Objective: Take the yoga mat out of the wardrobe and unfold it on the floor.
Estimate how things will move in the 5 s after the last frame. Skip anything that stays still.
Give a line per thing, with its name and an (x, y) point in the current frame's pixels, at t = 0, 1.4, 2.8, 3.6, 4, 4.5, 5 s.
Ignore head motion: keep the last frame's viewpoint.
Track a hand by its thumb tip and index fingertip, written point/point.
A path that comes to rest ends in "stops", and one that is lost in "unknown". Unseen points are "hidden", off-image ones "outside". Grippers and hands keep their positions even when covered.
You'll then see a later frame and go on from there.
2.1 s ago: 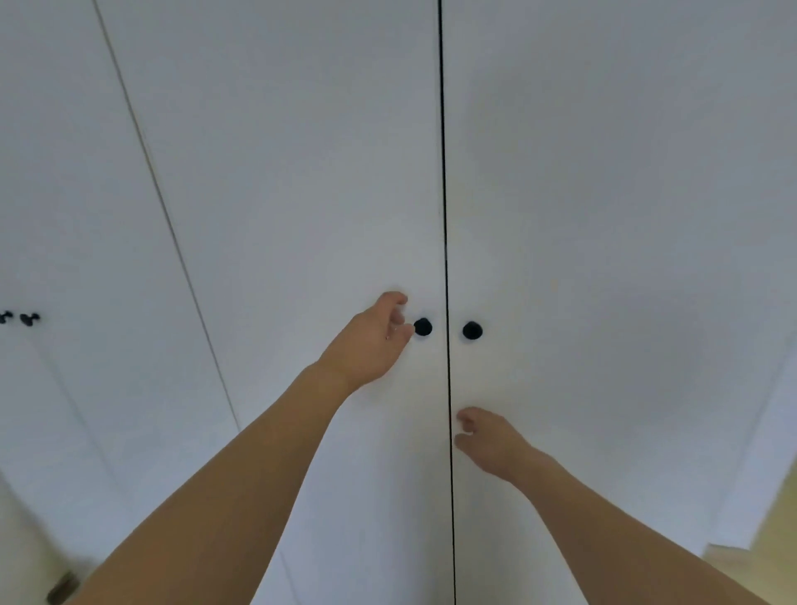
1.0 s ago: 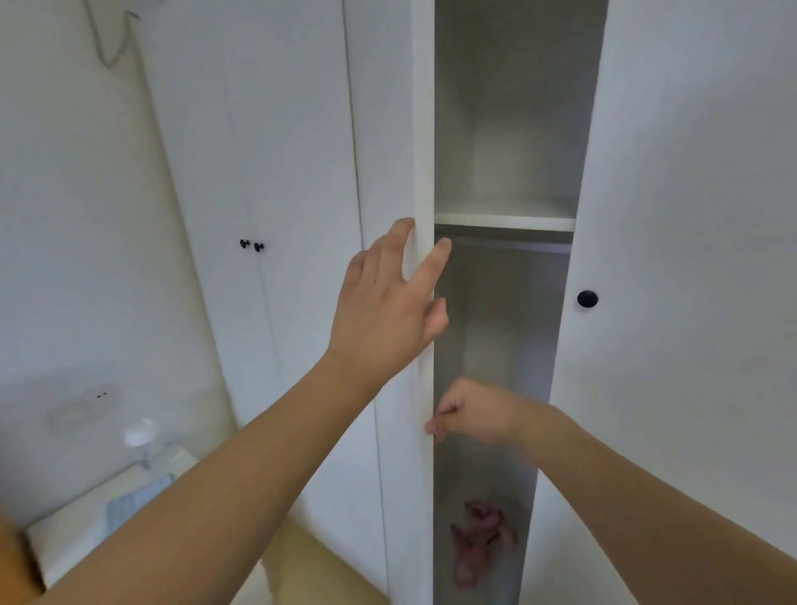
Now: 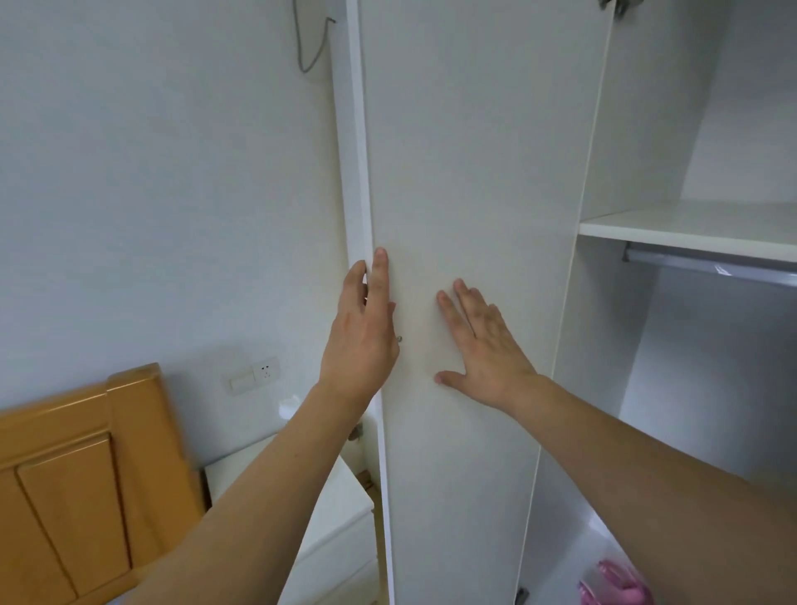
white wardrobe door with black knob: (471, 268) (430, 467) stops
left hand: (381, 306)/(375, 251) outside unknown
right hand: (434, 373)/(447, 290) outside unknown

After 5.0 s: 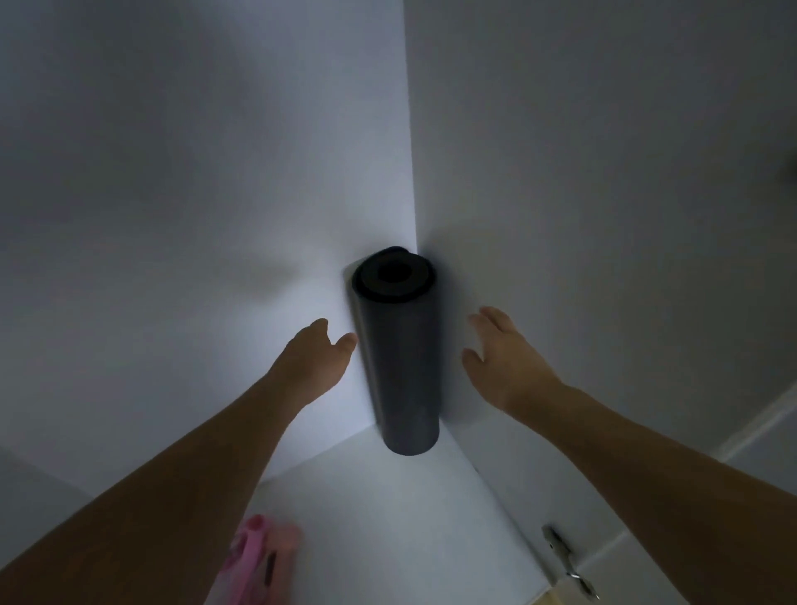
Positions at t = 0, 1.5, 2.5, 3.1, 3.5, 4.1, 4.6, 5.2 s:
black yoga mat: (401, 355) (394, 333) outside hidden hidden hidden hidden hidden
left hand: (350, 331)/(322, 319) (375, 299)/(373, 298) (453, 535)/(452, 514) unknown
right hand: (464, 346)/(472, 310) (402, 294)/(392, 257) (520, 537)/(520, 498) unknown

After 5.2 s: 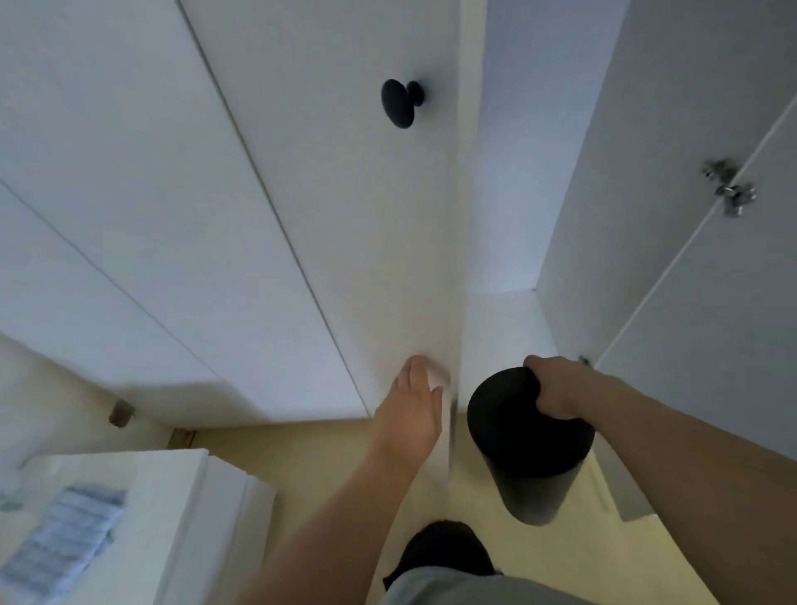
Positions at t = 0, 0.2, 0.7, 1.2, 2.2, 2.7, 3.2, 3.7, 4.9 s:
white wardrobe door with black knob: (361, 175) (375, 126) (393, 63) (388, 46) (555, 209) stops
white wardrobe door with black knob: (729, 337) (729, 337) (729, 337) (729, 337) (729, 337) (729, 337) outside outside (634, 113)
black yoga mat: (529, 449) (551, 440) (548, 376) (522, 330) (603, 408) (751, 536) outside (775, 574) (581, 342)
left hand: (439, 383)/(421, 350) (476, 351)/(480, 293) (465, 278)/(499, 233) (459, 241)/(497, 200) (617, 279)/(656, 236) outside outside (739, 350)/(779, 318) (549, 209)/(590, 187)
right hand: (538, 396)/(527, 375) (571, 383)/(557, 363) (576, 328)/(567, 311) (547, 289)/(538, 275) (655, 376)/(654, 360) outside outside outside (620, 317)/(629, 307)

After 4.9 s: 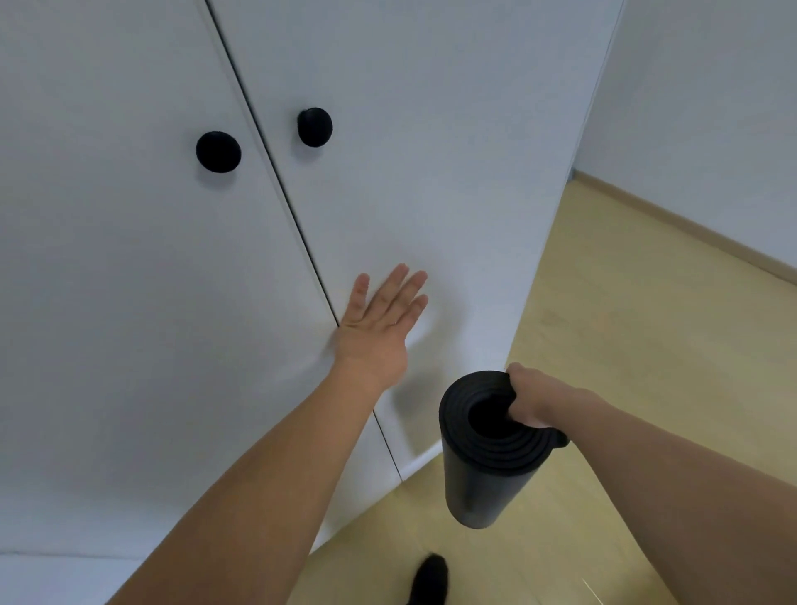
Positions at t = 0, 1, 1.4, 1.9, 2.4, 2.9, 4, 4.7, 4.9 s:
white wardrobe door with black knob: (430, 187) (519, 224) hidden hidden hidden hidden hidden hidden hidden
black yoga mat: (489, 453) (746, 386) outside outside outside outside hidden hidden hidden
left hand: (394, 329)/(424, 288) (753, 330)/(726, 325) outside outside outside outside unknown
right hand: (513, 408)/(513, 387) (765, 357)/(780, 347) outside outside outside outside unknown

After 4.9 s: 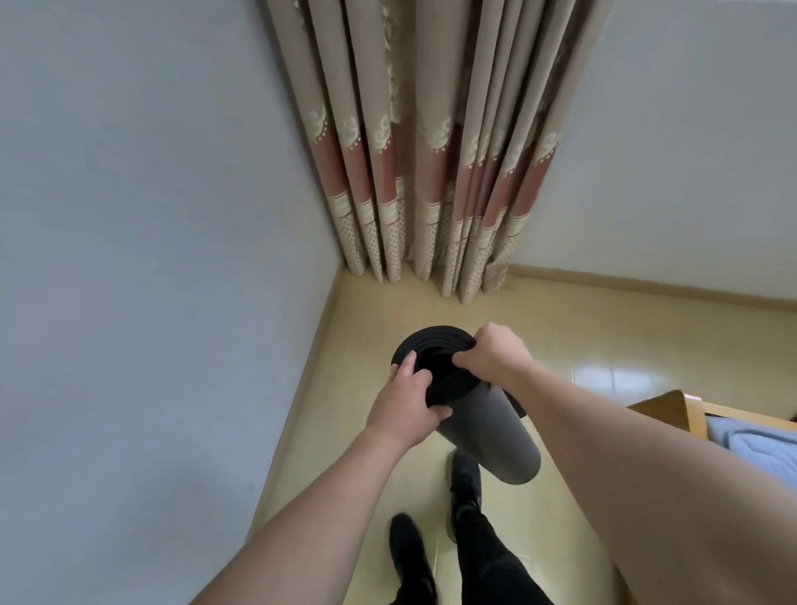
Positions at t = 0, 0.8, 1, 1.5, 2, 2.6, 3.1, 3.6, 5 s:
black yoga mat: (471, 409) (397, 358) (388, 365) (381, 380) (396, 379) (420, 390) (419, 404) (414, 419) (399, 474)
left hand: (447, 408)/(433, 395) (375, 347)/(370, 342) (360, 354)/(357, 353) (343, 370)/(342, 373) (341, 370)/(342, 374) (367, 389)/(383, 367) (381, 408)/(385, 383) (391, 434)/(387, 408) (368, 507)/(368, 495)
right hand: (453, 357)/(475, 363) (371, 327)/(385, 328) (367, 337)/(365, 333) (350, 346)/(355, 355) (360, 362)/(368, 363) (392, 396)/(402, 371) (402, 412)/(417, 390) (413, 430)/(426, 414) (410, 526)/(418, 506)

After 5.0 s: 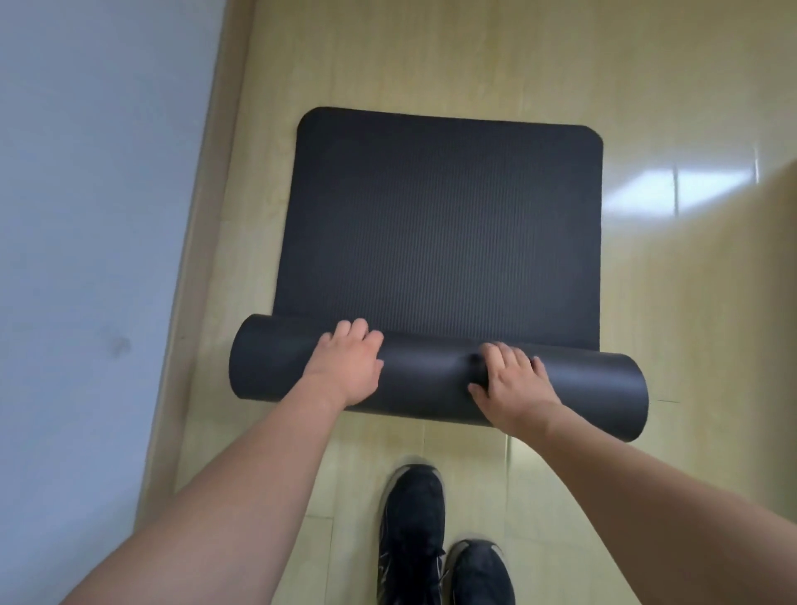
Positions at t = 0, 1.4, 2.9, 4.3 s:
black yoga mat: (438, 287) (424, 507) outside outside
left hand: (379, 355)/(375, 335) outside outside outside
right hand: (473, 379)/(483, 343) outside outside outside

